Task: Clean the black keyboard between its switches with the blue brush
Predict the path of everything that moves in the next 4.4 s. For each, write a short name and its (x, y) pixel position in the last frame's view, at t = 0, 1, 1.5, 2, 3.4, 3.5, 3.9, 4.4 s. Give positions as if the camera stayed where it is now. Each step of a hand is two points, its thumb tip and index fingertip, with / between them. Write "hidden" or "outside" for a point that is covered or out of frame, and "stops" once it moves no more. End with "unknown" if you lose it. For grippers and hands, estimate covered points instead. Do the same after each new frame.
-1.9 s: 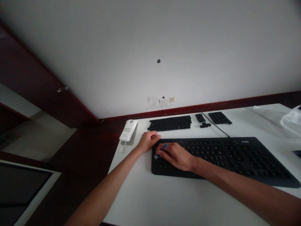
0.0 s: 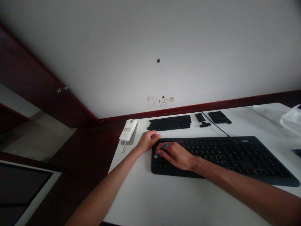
right hand: (158, 152)/(158, 156) (158, 152)/(157, 155) (158, 152)/(157, 155) (158, 152)/(157, 156) (160, 145)/(161, 153) (160, 146)/(160, 153) (159, 148)/(160, 156) (159, 149)/(159, 155)

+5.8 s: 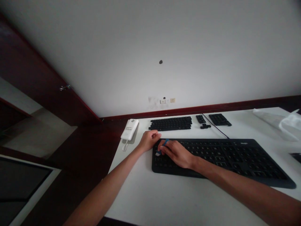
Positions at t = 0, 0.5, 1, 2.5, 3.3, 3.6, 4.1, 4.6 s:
left hand: (161, 134)/(155, 140) (157, 136)/(152, 143) (156, 136)/(152, 141) stops

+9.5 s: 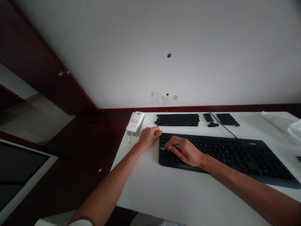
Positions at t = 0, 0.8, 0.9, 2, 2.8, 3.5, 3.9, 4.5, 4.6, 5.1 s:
small blue cleaning brush: (171, 146) (170, 142) (172, 137) (169, 142) (170, 141) (173, 140) (171, 141) (170, 142) (170, 143) (173, 137)
right hand: (169, 148)/(163, 149) (170, 144)/(163, 142) (173, 139)/(166, 138) (169, 143)/(163, 144) (170, 142)/(164, 143) (172, 139)/(168, 144) (171, 141)/(166, 144) (170, 143)/(164, 144) (169, 144)/(163, 144) (171, 137)/(165, 137)

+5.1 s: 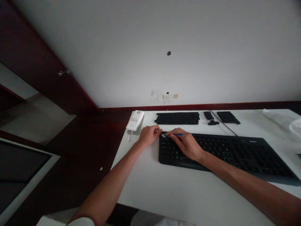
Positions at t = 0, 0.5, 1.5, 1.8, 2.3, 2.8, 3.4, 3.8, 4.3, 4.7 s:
small blue cleaning brush: (173, 135) (171, 136) (167, 125) (165, 127) stops
right hand: (171, 135)/(165, 136) (170, 137)/(163, 135) (165, 126)/(165, 131) (162, 128)/(163, 134) stops

